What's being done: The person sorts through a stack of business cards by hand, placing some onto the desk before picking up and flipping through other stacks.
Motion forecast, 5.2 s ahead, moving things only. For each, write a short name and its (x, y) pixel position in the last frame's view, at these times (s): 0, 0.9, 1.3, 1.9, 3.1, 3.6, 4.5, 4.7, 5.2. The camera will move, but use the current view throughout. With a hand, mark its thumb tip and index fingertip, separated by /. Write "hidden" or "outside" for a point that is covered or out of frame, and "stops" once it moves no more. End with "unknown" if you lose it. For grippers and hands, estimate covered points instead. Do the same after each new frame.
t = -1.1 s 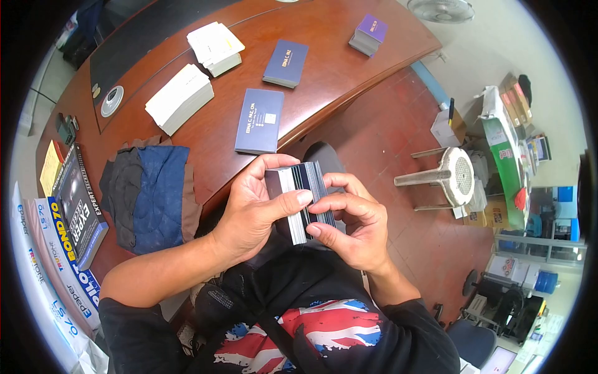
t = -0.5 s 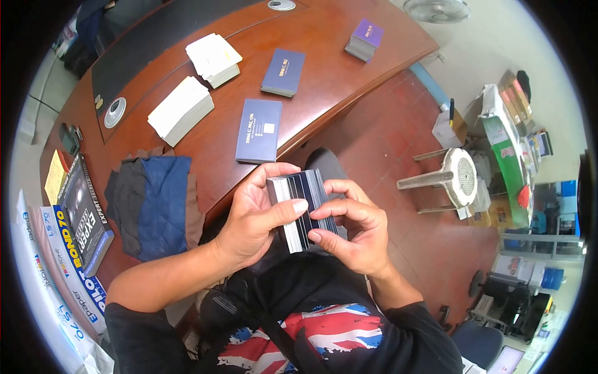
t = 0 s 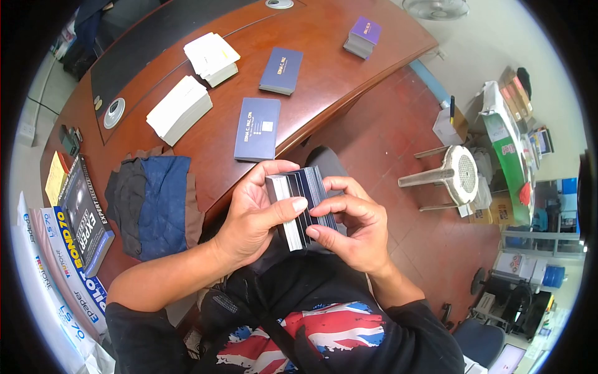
right hand: (310, 231)/(313, 212) (303, 239)/(309, 213) (308, 233)/(311, 211) (302, 242)/(308, 212) (307, 235)/(306, 215) (302, 241)/(306, 214) (300, 241)/(304, 214) (301, 241)/(303, 213) (310, 231)/(307, 213)

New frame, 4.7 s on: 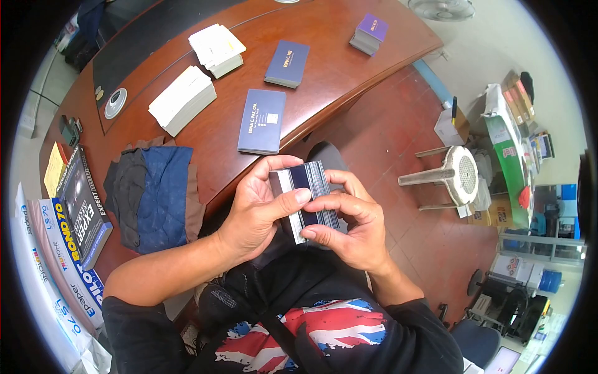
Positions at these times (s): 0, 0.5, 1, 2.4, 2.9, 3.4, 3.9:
stack of dark blue business cards: (303, 200) (304, 202) (303, 201) (414, 184) (452, 126) (566, 161) hidden
left hand: (304, 192)/(300, 163) (305, 192)/(301, 163) (304, 192)/(300, 163) (420, 177)/(407, 151) (456, 122)/(445, 111) (569, 158)/(561, 147) unknown
right hand: (304, 235)/(307, 207) (314, 225)/(311, 207) (303, 239)/(309, 209) (409, 214)/(417, 192) (451, 145)/(455, 131) (567, 172)/(568, 163) unknown

